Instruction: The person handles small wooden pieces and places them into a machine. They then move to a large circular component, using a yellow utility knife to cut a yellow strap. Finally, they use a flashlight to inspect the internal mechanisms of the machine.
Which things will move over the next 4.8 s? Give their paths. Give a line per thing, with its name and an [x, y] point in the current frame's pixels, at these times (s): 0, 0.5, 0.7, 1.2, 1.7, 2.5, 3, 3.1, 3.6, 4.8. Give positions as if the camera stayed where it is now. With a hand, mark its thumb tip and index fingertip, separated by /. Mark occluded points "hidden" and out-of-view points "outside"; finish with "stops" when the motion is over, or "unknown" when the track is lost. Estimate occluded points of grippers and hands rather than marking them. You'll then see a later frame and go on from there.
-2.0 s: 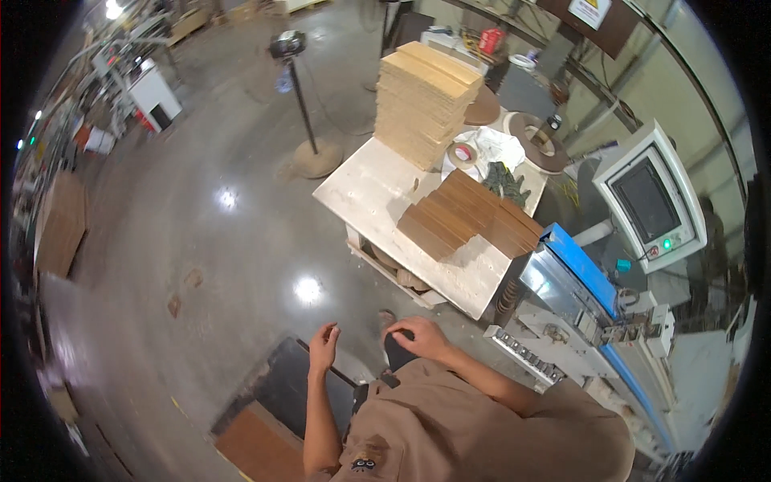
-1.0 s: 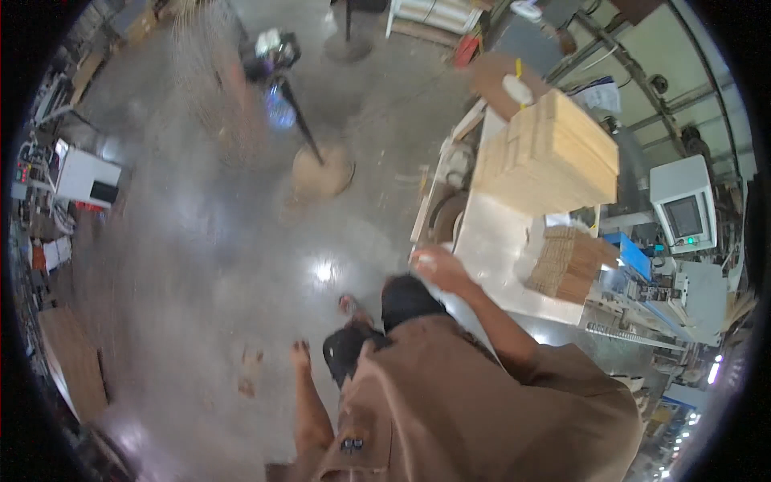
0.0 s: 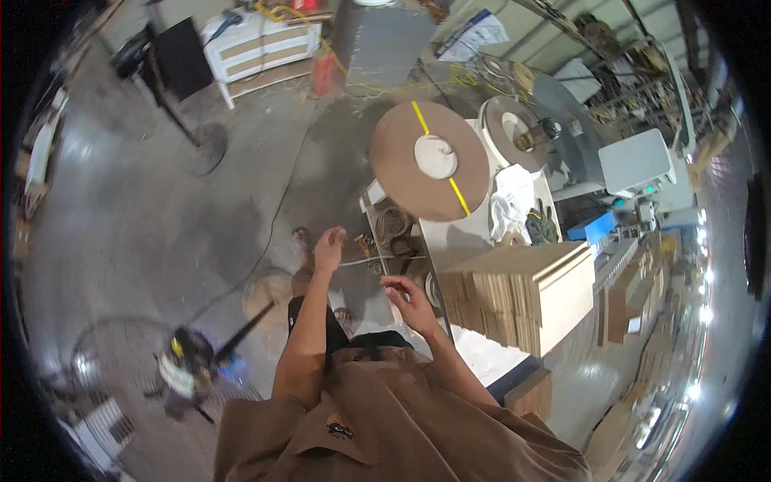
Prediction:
brown edge banding roll: [430, 159] [436, 165] [437, 172] [451, 129] [483, 79] [541, 87] [545, 86] [547, 84] [581, 65] [570, 128]
yellow strap: [459, 196] [459, 196] [465, 202] [465, 152] [439, 53] [514, 57] [531, 63] [534, 60] [568, 48] [568, 105]
yellow strap: [420, 118] [420, 118] [428, 121] [475, 88] [528, 62] [584, 95] [580, 100] [580, 98] [599, 72] [587, 146]
left hand: [341, 232]/[340, 232] [394, 155]/[388, 165] [393, 164]/[389, 166] [406, 108]/[415, 116] [448, 50]/[448, 76] [521, 56]/[521, 73] [539, 61]/[532, 74] [539, 63]/[534, 74] [558, 71]/[552, 83] [556, 64]/[552, 69]
right hand: [388, 291]/[385, 281] [396, 165]/[417, 164] [417, 148]/[430, 165] [468, 104]/[451, 120] [517, 66]/[505, 51] [564, 91]/[564, 89] [571, 100]/[571, 98] [571, 96]/[572, 93] [594, 64]/[582, 56] [563, 106]/[561, 117]

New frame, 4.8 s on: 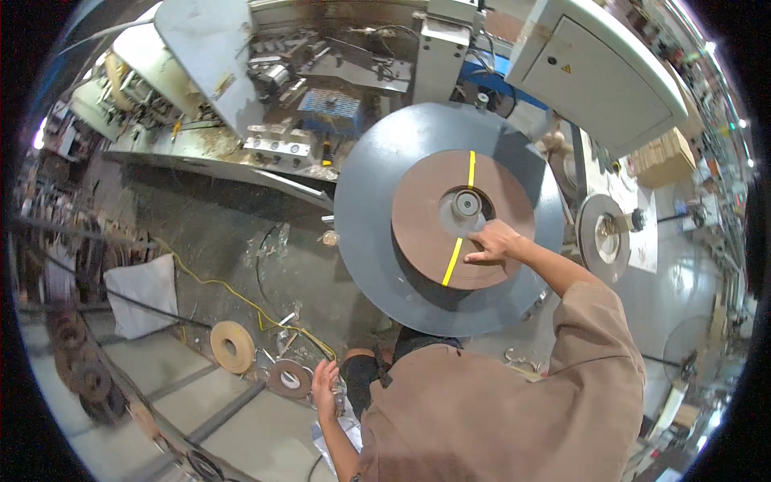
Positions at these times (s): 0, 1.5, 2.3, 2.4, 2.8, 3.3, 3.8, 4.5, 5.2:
left hand: [325, 370]/[327, 360] [269, 225]/[269, 216] [179, 67]/[174, 71] [176, 69]/[174, 74] [167, 81]/[167, 89] [152, 91]/[152, 98] [159, 83]/[153, 92] [179, 86]/[171, 94] [155, 77]/[147, 82]
right hand: [471, 261]/[481, 244] [362, 184]/[383, 172] [372, 183]/[394, 185] [373, 183]/[395, 185] [343, 156]/[362, 154] [336, 173]/[345, 174] [326, 198]/[330, 202] [326, 196]/[331, 201] [325, 177]/[338, 173]

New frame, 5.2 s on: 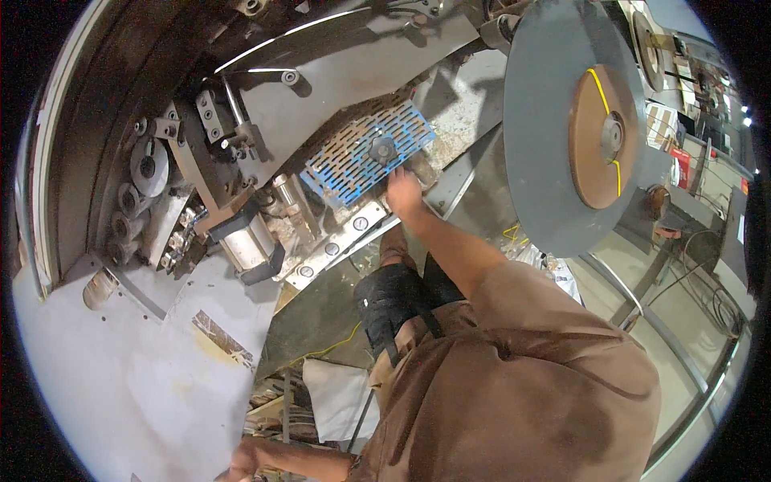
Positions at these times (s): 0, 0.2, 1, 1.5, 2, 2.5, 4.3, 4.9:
yellow and black utility knife: hidden [389, 187] [389, 325] [207, 195] [169, 150] hidden [171, 88] [135, 97]
left hand: [207, 464]/[205, 463] [200, 468]/[201, 470] [403, 329]/[378, 289] [216, 214]/[221, 206] [165, 170]/[159, 171] [178, 114]/[170, 121] [150, 68]/[147, 75] [140, 114]/[119, 111]
right hand: [389, 189]/[395, 171] [392, 199]/[399, 188] [424, 302]/[426, 291] [463, 308]/[464, 281] [518, 274]/[523, 252] [523, 271]/[528, 248] [523, 256]/[522, 237] [560, 228]/[558, 211]

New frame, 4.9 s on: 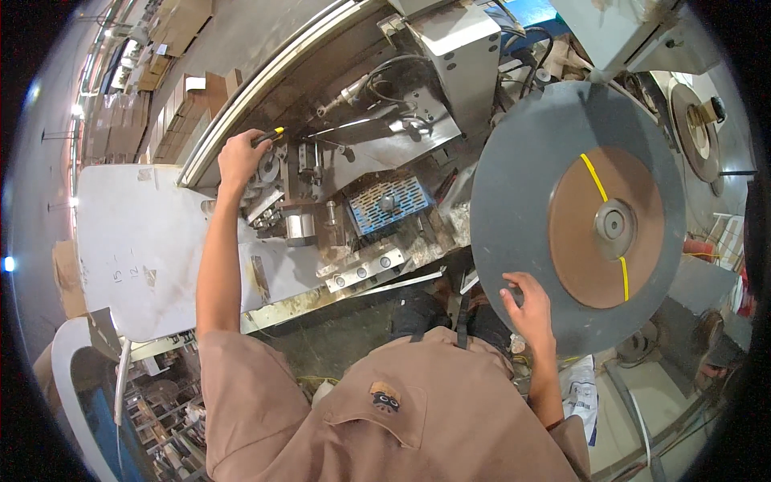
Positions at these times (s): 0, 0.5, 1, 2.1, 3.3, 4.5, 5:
yellow and black utility knife: [270, 135] [290, 143] [273, 130] [245, 280] [252, 280] [537, 224] [541, 251]
large gray turntable disc: [579, 221] [579, 221] [579, 221] [579, 221] [579, 221] [587, 233] [587, 235]
left hand: [269, 144]/[261, 137] [282, 143]/[273, 145] [275, 139]/[268, 136] [247, 291]/[239, 289] [248, 288]/[250, 275] [522, 234]/[532, 215] [525, 263]/[535, 244]
right hand: [505, 293]/[508, 278] [489, 287]/[492, 271] [497, 299]/[501, 284] [419, 288]/[421, 274] [565, 231]/[600, 222] [540, 233]/[587, 226] [557, 254]/[592, 237]

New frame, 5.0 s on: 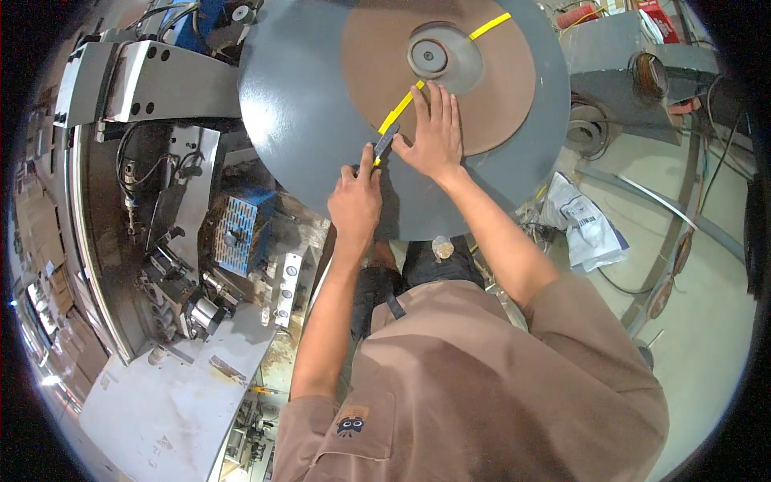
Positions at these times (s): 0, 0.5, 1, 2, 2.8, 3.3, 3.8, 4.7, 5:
brown edge banding roll: [438, 70] [435, 68] [436, 73] [437, 58] [437, 58] [433, 64] [466, 67] [448, 74] [447, 76]
yellow strap: [399, 108] [399, 108] [399, 108] [421, 78] [542, 45] [498, 146] [536, 165] hidden hidden
yellow and black utility knife: [381, 148] [388, 149] [368, 139] [322, 283] [295, 286] [356, 286] [364, 257] [378, 273] [394, 265]
large gray turntable disc: [406, 90] [406, 90] [406, 90] [406, 90] [406, 90] [430, 85] [472, 85] [437, 83] [432, 83]
left hand: [376, 173]/[368, 149] [387, 173]/[375, 149] [370, 158]/[356, 137] [329, 288]/[312, 277] [301, 285]/[283, 272] [366, 291]/[343, 279] [377, 267]/[356, 253] [389, 277]/[365, 264] [404, 268]/[379, 256]
right hand: [400, 135]/[419, 88] [409, 138]/[426, 89] [395, 136]/[418, 88] [425, 79]/[422, 73] [553, 46]/[545, 36] [492, 131]/[469, 121] [520, 169]/[516, 161] [446, 173]/[434, 144] [412, 191]/[408, 146]

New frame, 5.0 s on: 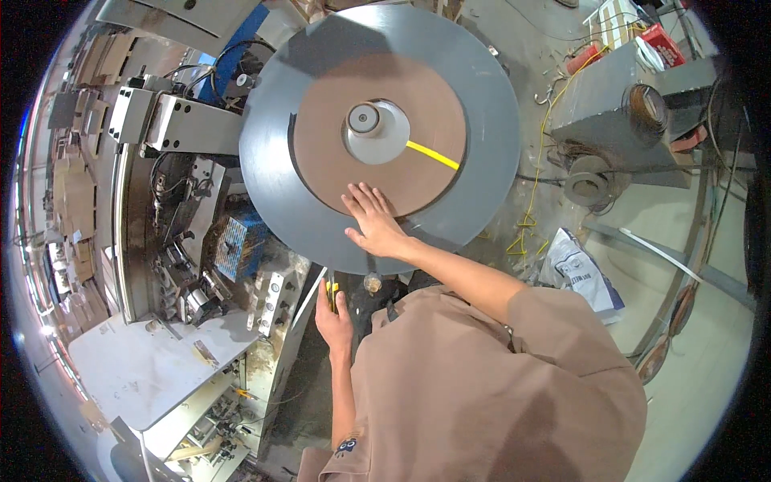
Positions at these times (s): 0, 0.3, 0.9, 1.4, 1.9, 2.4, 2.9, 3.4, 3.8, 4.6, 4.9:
brown edge banding roll: [379, 134] [370, 142] [360, 141] stops
yellow strap: [432, 154] [432, 154] [432, 154] [432, 154] [432, 154] [432, 154] [348, 192] [335, 47] [552, 142] hidden hidden
yellow and black utility knife: [333, 290] [335, 280] [364, 234] [347, 233] [340, 231] [281, 212] [300, 281] [308, 311] [313, 292] [326, 277] [326, 283]
left hand: [339, 294]/[323, 282] [345, 285]/[332, 278] [369, 255]/[354, 234] [352, 249]/[337, 231] [343, 240]/[329, 225] [294, 217]/[278, 209] [307, 284]/[288, 278] [317, 313]/[303, 310] [324, 294]/[306, 287] [337, 283]/[314, 270] [338, 289]/[312, 276]
right hand: [351, 232]/[348, 194] [401, 217]/[384, 159] [384, 222]/[370, 170] [358, 220]/[359, 164] [355, 219]/[357, 165] [350, 217]/[354, 164] [347, 189]/[334, 169] [323, 73]/[315, 71] [545, 166]/[543, 163] [463, 178]/[473, 159] [332, 207]/[341, 164]

